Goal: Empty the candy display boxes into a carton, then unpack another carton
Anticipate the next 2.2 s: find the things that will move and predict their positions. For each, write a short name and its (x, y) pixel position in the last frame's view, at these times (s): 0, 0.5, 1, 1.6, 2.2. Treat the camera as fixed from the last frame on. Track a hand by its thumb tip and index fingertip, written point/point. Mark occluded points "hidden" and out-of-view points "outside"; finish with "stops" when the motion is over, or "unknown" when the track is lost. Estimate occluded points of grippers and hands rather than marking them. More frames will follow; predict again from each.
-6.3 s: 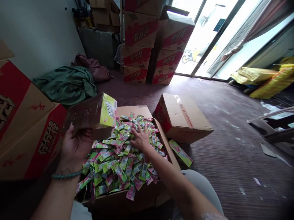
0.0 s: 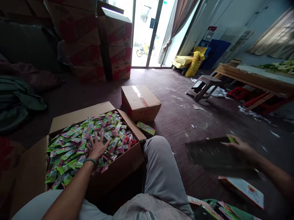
green and pink candy display box: (146, 128) (146, 128) (147, 127) (145, 126) (153, 124)
right hand: (218, 135)/(220, 133) (171, 136)/(170, 136) (146, 127)/(144, 127) (143, 130)/(145, 123) (155, 126)/(155, 121)

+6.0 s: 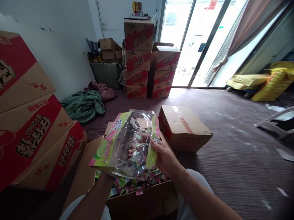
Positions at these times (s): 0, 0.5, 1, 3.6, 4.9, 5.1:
large cardboard carton of candy packets: (129, 180) (129, 180) (129, 180) (129, 180) (133, 155) (133, 155)

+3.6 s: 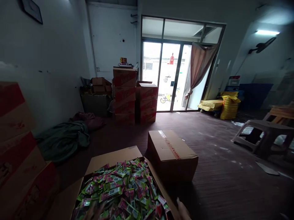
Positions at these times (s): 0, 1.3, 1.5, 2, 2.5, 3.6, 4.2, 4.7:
large cardboard carton of candy packets: (120, 189) (119, 202) (119, 201) (116, 199) (113, 203) (104, 206) (103, 206) (101, 211)

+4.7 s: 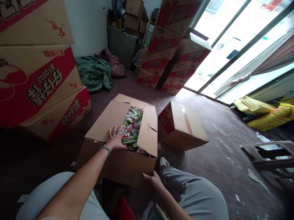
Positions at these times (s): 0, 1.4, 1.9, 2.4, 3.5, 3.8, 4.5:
large cardboard carton of candy packets: (125, 136) (129, 130) (130, 128) (128, 130) (129, 130) (127, 130) (137, 109)
left hand: (128, 149)/(127, 130) (123, 133)/(117, 124) (122, 132)/(117, 124) (124, 131)/(118, 123) (123, 143)/(119, 133) (117, 148)/(126, 135) (131, 119)/(137, 109)
right hand: (145, 174)/(148, 171) (159, 118)/(160, 120) (165, 104)/(159, 110) (141, 119)/(141, 115) (149, 105)/(152, 105) (142, 132)/(147, 126) (149, 105)/(152, 103)

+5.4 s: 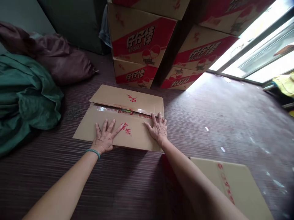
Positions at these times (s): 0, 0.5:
large cardboard carton of candy packets: (124, 119) (130, 84)
left hand: (113, 144)/(121, 126) (127, 104)/(130, 90)
right hand: (146, 123)/(153, 114) (148, 89)/(153, 84)

